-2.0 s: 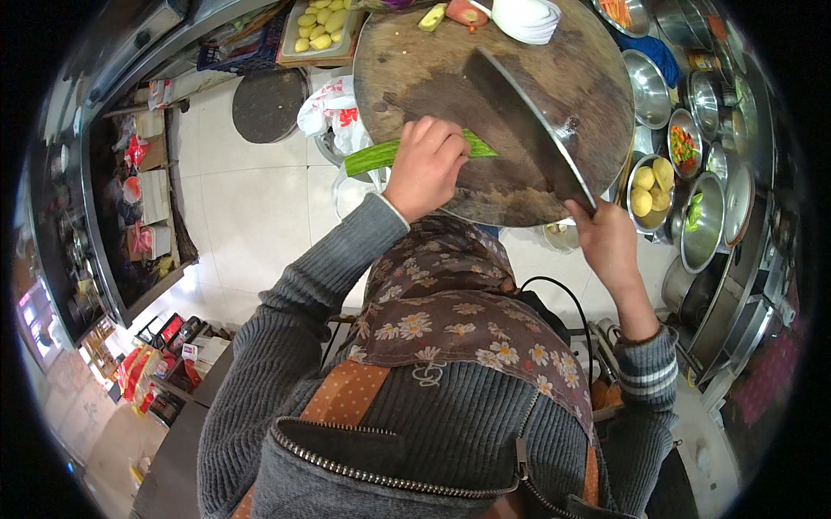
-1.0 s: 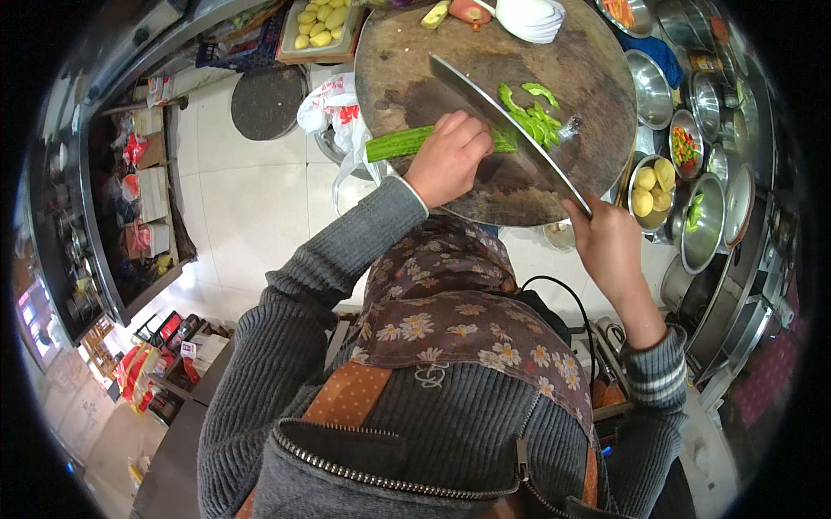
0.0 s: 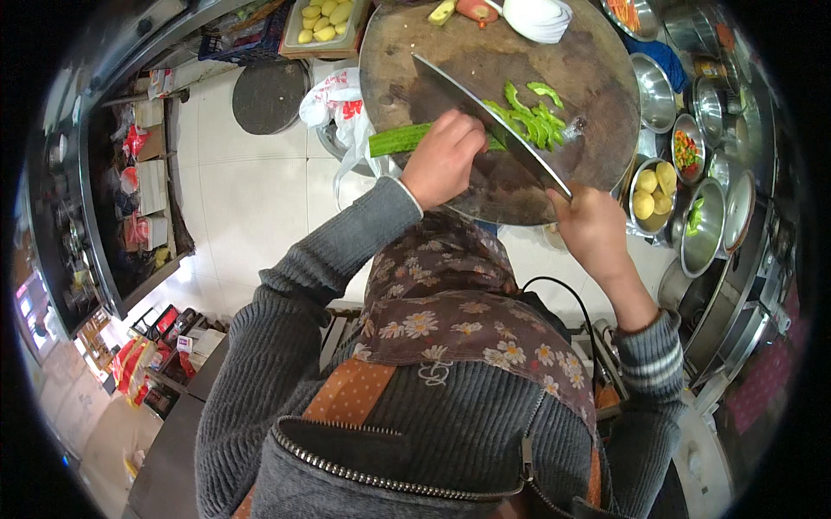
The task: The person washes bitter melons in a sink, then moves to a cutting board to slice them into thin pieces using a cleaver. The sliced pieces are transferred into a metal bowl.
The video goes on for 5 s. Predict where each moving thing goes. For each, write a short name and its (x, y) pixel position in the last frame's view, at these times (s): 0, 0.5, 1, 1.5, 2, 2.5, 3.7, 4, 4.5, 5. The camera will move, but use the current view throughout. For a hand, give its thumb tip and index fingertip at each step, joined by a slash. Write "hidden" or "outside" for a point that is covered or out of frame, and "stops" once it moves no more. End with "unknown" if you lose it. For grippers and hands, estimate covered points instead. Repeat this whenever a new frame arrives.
steel cleaver: (493, 122) (487, 117) (478, 115) (471, 121) (463, 126) (454, 126) (485, 97) (458, 115) stops
bitter melon half: (431, 136) (425, 134) (420, 137) (416, 135) (414, 136) (406, 135) (430, 132) (453, 131) (450, 132) (447, 136)
left hand: (473, 150)/(480, 145) (466, 154)/(476, 152) (457, 149)/(468, 146) (451, 154)/(459, 150) (444, 156)/(451, 151) (438, 156)/(444, 151) (448, 142)/(457, 137) (436, 142)/(443, 140) (433, 146)/(438, 143) (433, 150)/(438, 145)
right hand: (555, 196)/(565, 199) (549, 196)/(561, 202) (544, 190)/(556, 200) (539, 194)/(552, 203) (537, 194)/(550, 202) (530, 189)/(539, 195) (544, 175)/(567, 181) (531, 184)/(559, 188) (527, 184)/(553, 185) (526, 185)/(551, 187)

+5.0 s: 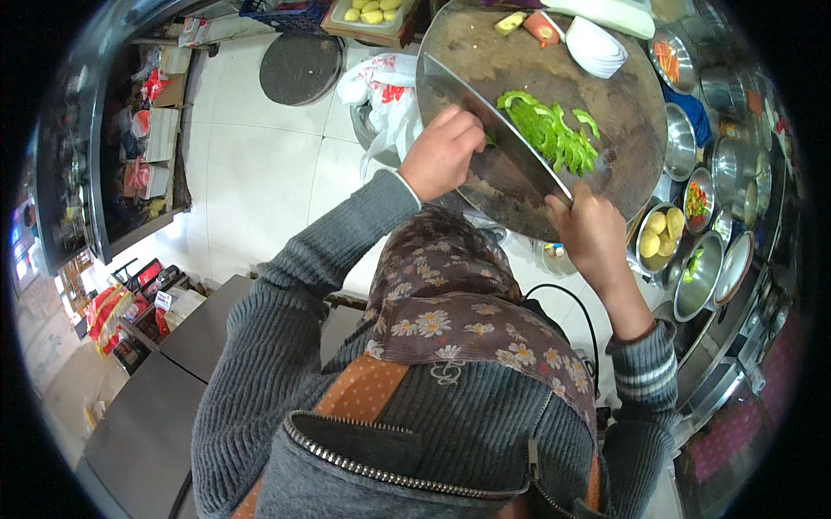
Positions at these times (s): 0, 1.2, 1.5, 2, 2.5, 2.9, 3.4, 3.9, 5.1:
steel cleaver: (499, 127) (520, 129) (513, 122) (503, 121) (497, 116) (498, 120) (489, 123) (484, 125) (619, 145)
left hand: (470, 150)/(477, 145) (488, 143)/(493, 133) (486, 139)/(491, 129) (479, 138)/(485, 131) (471, 137)/(478, 133) (466, 139)/(472, 135) (461, 136)/(466, 135) (458, 139)/(461, 138) (551, 99)/(568, 109)
right hand: (554, 201)/(576, 207) (569, 206)/(590, 217) (562, 202)/(584, 211) (556, 201)/(578, 209) (554, 197)/(576, 203) (552, 195)/(573, 202) (549, 205)/(573, 213) (548, 201)/(573, 210) (610, 225)/(615, 250)

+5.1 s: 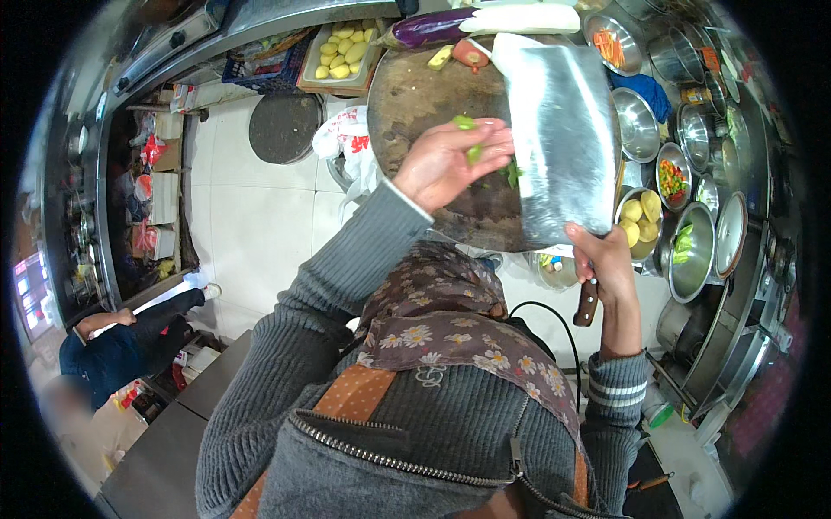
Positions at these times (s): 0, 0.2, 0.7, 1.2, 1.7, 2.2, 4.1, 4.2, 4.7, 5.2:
steel cleaver: (561, 145) (603, 174) (537, 171) (627, 202) (708, 309) (712, 303) (714, 296) (712, 299) (710, 299) (705, 295)
pile of bitter melon slices: (512, 171) (512, 171) (518, 144) (639, 184) (698, 265) (683, 256) stops
long bitter melon half: hidden hidden hidden hidden hidden (668, 236) (532, 107) stops
bunch of short bitter melon pieces: hidden hidden hidden hidden hidden hidden (669, 228) (669, 229) (681, 223) (528, 97)
left hand: (483, 121)/(503, 126) (419, 128)/(417, 120) (530, 166)/(510, 111) (646, 222)/(662, 177) (701, 275)/(709, 247) (659, 240)/(663, 229) (656, 247)/(657, 231) (660, 251)/(657, 231) (677, 226)/(676, 210) (538, 131)/(538, 90)
right hand: (568, 225)/(580, 248) (595, 233)/(599, 255) (533, 230)/(544, 252) (600, 264)/(600, 281) (684, 340)/(680, 347) (692, 344)/(687, 347) (697, 332)/(689, 337) (695, 336)/(687, 339) (694, 336)/(686, 341) (690, 329)/(684, 336)

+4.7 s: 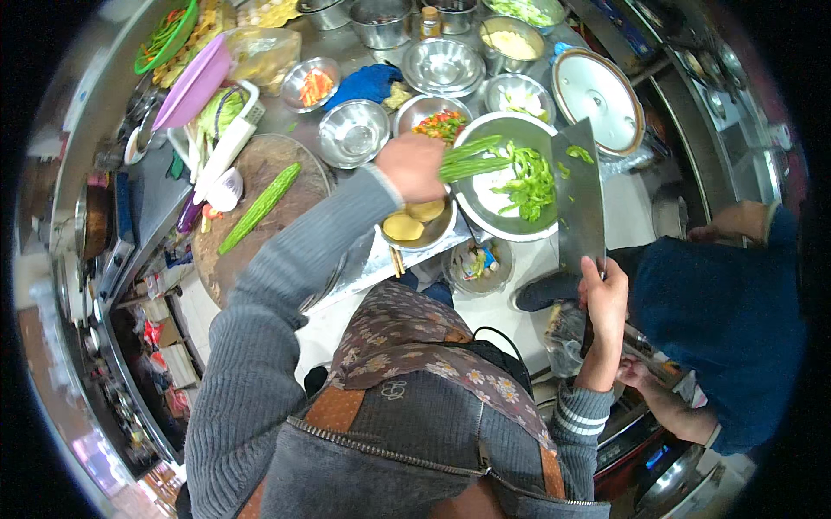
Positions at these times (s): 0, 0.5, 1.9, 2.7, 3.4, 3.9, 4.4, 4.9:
steel cleaver: (579, 199) (571, 201) (633, 236) (417, 203) (337, 220) (284, 251) (293, 247) (255, 281)
bunch of short bitter melon pieces: (467, 161) (263, 199) hidden (270, 224) (250, 258) (246, 290) (241, 293) (243, 297)
left hand: (435, 177)/(427, 162) (268, 222)/(245, 200) (523, 180)/(529, 172) (265, 263)/(259, 258) (244, 269)/(245, 243) (262, 301)/(243, 276) (256, 297)/(249, 276) (264, 296)/(261, 278)
right hand: (586, 259)/(585, 271) (578, 254)/(580, 267) (600, 290)/(601, 287) (472, 276)/(475, 271) (375, 280)/(382, 278) (327, 282)/(328, 275) (332, 280)/(337, 270) (300, 294)/(284, 276)

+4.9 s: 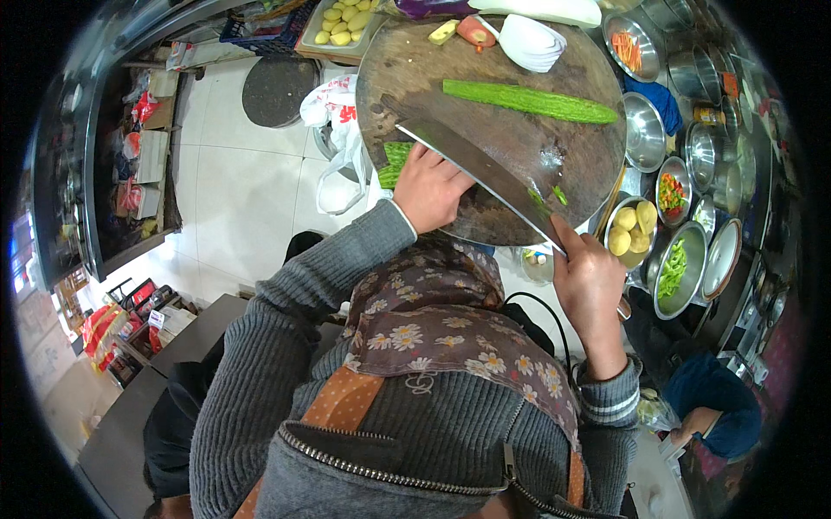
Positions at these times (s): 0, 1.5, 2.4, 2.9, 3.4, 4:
steel cleaver: (483, 173) (487, 152) (478, 149) (472, 141) (468, 135) (458, 138)
left hand: (455, 188)/(476, 168) (467, 182)/(474, 173) (470, 181)/(465, 175) (470, 178)/(464, 175) (457, 178)/(458, 170) (452, 177)/(452, 168)
right hand: (561, 253)/(559, 219) (540, 233)/(547, 232) (528, 226)/(539, 231) (523, 222)/(537, 228) (516, 216)/(533, 223) (511, 219)/(530, 230)

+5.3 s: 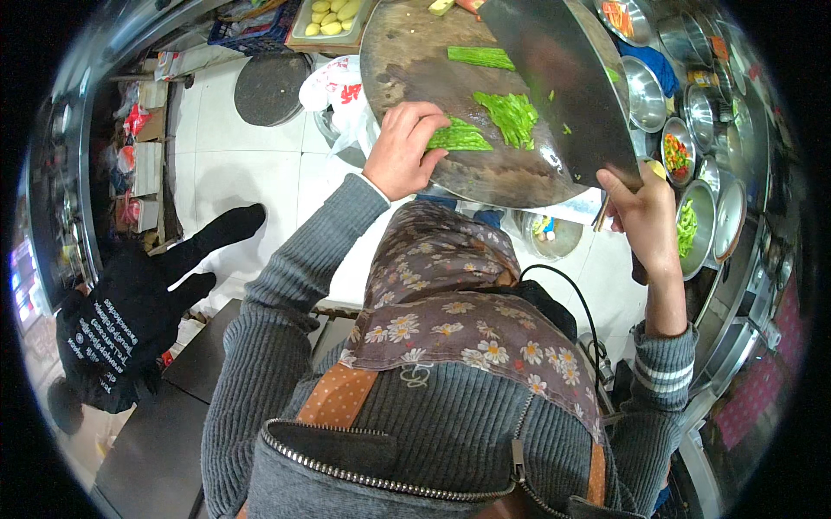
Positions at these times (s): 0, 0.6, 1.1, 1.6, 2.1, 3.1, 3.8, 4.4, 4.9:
steel cleaver: (565, 84) (462, 104) (468, 102) (458, 102) (444, 101) (431, 106) (430, 104) (455, 100) (436, 101)
bunch of short bitter melon pieces: (448, 134) (463, 133) (465, 132) (459, 137) (448, 132) (446, 139) (444, 140) (450, 133) (447, 131)
left hand: (441, 151)/(446, 124) (455, 144)/(459, 131) (456, 144)/(461, 133) (461, 148)/(461, 135) (449, 147)/(445, 127) (441, 150)/(438, 133) (436, 150)/(433, 137) (442, 154)/(442, 136) (439, 149)/(430, 124)
right hand: (600, 174)/(607, 177) (541, 176)/(569, 185) (536, 175)/(563, 184) (521, 171)/(549, 175) (513, 169)/(540, 173) (502, 169)/(530, 174) (498, 167)/(527, 173) (521, 174)/(554, 179) (507, 167)/(537, 173)

